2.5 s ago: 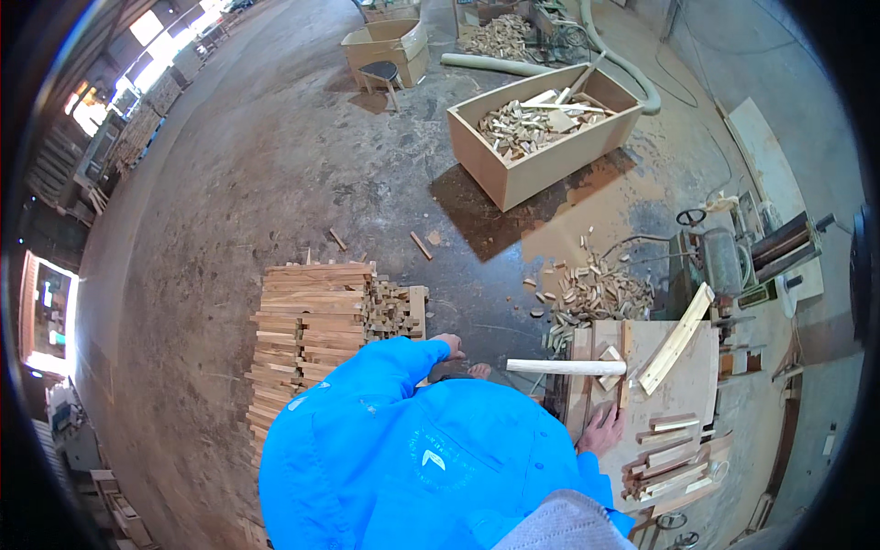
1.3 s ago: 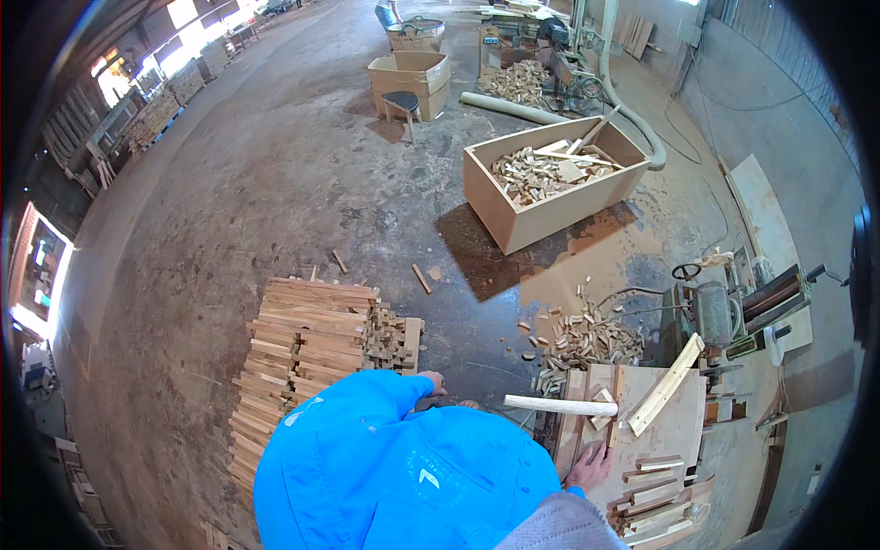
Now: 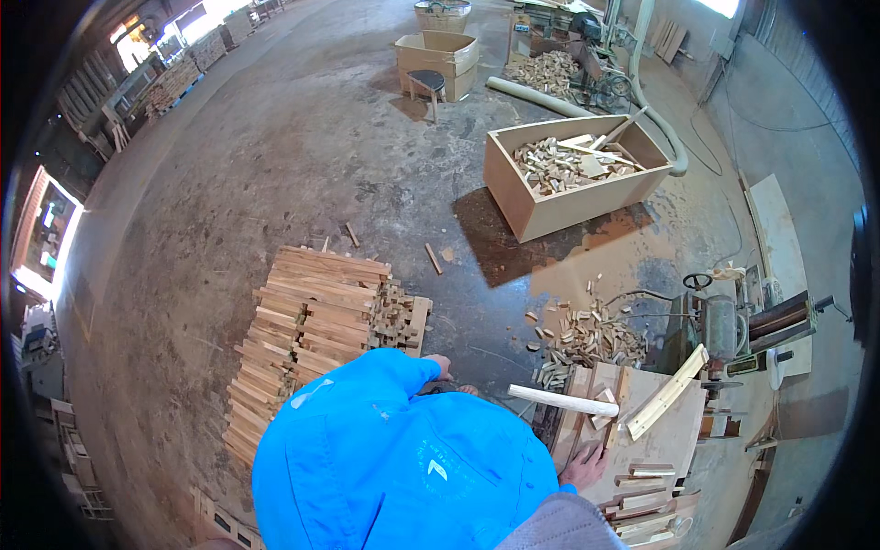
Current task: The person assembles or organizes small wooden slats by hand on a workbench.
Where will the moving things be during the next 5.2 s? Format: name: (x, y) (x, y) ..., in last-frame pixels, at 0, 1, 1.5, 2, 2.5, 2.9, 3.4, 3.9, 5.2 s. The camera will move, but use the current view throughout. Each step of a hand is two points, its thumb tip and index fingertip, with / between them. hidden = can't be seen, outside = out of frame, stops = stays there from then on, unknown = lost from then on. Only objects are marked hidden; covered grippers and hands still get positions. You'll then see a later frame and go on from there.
thick white rounded wooden stick: (564, 400) (564, 400) (564, 400) (564, 400) (564, 400) (572, 401) (577, 400) (576, 399) (579, 410)
left hand: (452, 383)/(445, 371) (451, 384)/(444, 373) (452, 383)/(445, 372) (451, 384)/(444, 372) (488, 362)/(475, 356) (545, 413)/(548, 387) (547, 405)/(543, 392) (546, 403)/(541, 390) (547, 419)/(547, 407)

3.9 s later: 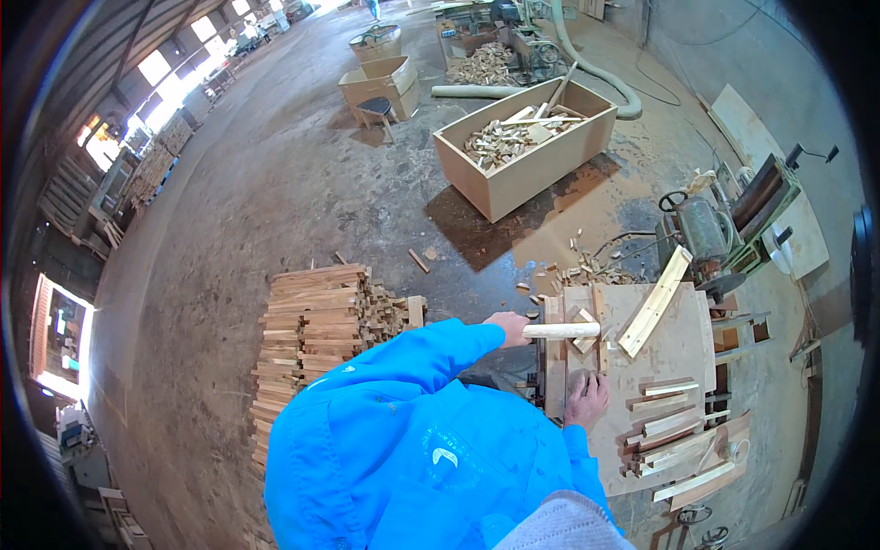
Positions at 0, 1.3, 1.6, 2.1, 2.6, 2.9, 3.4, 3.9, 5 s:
thick white rounded wooden stick: (557, 330) (566, 343) (560, 332) (561, 335) (563, 332) (566, 337) (569, 341) (576, 336) (595, 332)
short pale wooden slat: (670, 389) (670, 389) (670, 389) (670, 389) (673, 356) (678, 319) (678, 302) (684, 300) (698, 307)
left hand: (529, 342)/(523, 333) (534, 358)/(534, 349) (531, 347)/(526, 335) (529, 348)/(521, 336) (549, 344)/(543, 330) (549, 347)/(544, 333) (554, 349)/(546, 337) (564, 347)/(558, 334) (582, 341)/(574, 329)
right hand: (582, 378)/(593, 374) (578, 383)/(599, 380) (578, 374)/(598, 375) (657, 389)/(668, 399) (661, 365)/(662, 375) (664, 323)/(668, 332) (665, 305)/(669, 313) (675, 302)/(679, 310) (690, 315)/(697, 321)

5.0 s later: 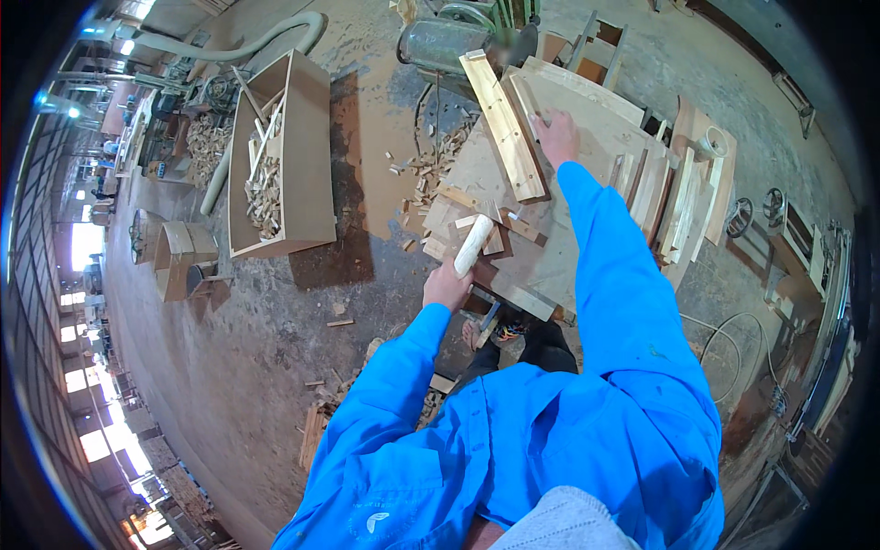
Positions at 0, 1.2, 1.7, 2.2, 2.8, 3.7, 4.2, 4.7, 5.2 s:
thick white rounded wooden stick: (472, 246) (470, 256) (478, 233) (476, 249) (464, 274) (477, 240) (474, 244) (479, 238) (492, 231)
short pale wooden slat: (525, 102) (503, 93) (515, 83) (522, 93) (491, 96) (509, 73) (501, 72) (506, 68) hidden
left hand: (472, 270)/(455, 266) (470, 282)/(456, 276) (479, 258)/(462, 256) (473, 275)/(458, 272) (462, 298)/(449, 293) (476, 264)/(462, 261) (475, 268)/(461, 264) (481, 260)/(465, 259) (491, 259)/(481, 254)
right hand: (527, 120)/(540, 112) (510, 110)/(511, 109) (522, 92)/(522, 91) (520, 110)/(527, 106) (498, 107)/(501, 107) (509, 79)/(510, 80) (506, 83)/(510, 83) (511, 78)/(515, 80) (541, 85)/(540, 92)

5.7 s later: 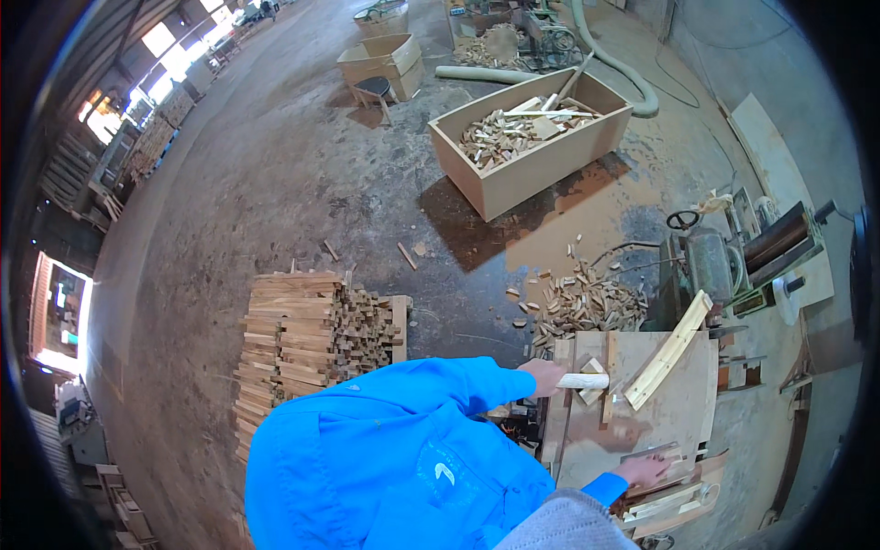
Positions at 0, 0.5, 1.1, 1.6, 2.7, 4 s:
thick white rounded wooden stick: (576, 381) (555, 387) (545, 377) (540, 373) (557, 378) (568, 378)
short tan wooden slat: (649, 451) (649, 451) (649, 451) (638, 402) (665, 342) (673, 353)
left hand: (557, 391)/(557, 381) (531, 394)/(534, 384) (526, 387)/(527, 366) (524, 385)/(518, 369) (537, 389)/(535, 374) (553, 387)/(546, 372)
right hand: (674, 451)/(675, 447) (587, 347)/(605, 336) (600, 471)/(615, 479) (626, 426)/(634, 428) (664, 359)/(673, 361) (674, 375)/(676, 374)

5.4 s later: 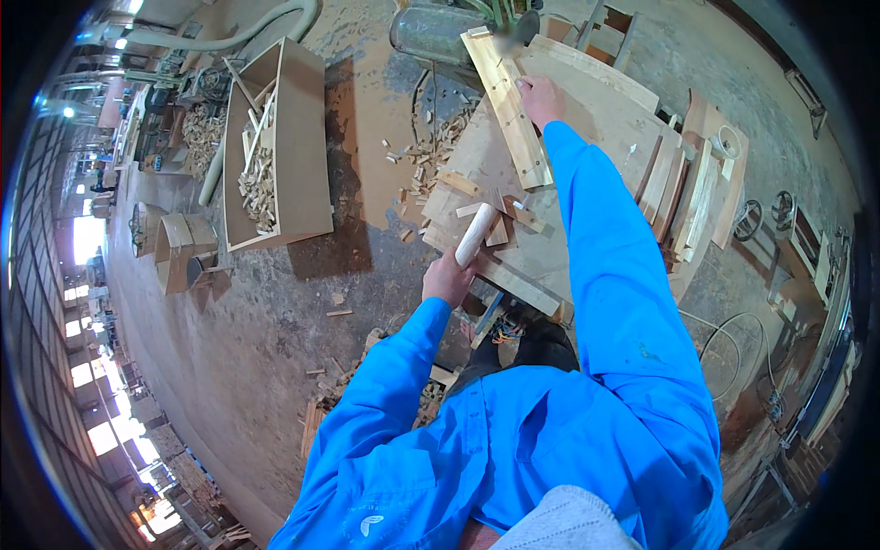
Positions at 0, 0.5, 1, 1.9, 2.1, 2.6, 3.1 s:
thick white rounded wooden stick: (473, 236) (466, 247) (456, 277) (467, 269) (467, 258) (478, 232) (481, 243)
short tan wooden slat: (513, 74) (513, 83) (494, 105) (499, 80) (494, 71) hidden hidden
left hand: (473, 265)/(457, 259) (467, 276)/(451, 270) (454, 304)/(439, 298) (462, 294)/(448, 290) (466, 281)/(451, 279) (481, 261)/(467, 254) (475, 273)/(466, 265)
right hand: (517, 81)/(517, 79) (528, 92)/(533, 88) (500, 120)/(506, 119) (502, 92)/(507, 93) (504, 82)/(508, 82) (518, 67)/(521, 65) (596, 136)/(598, 131)

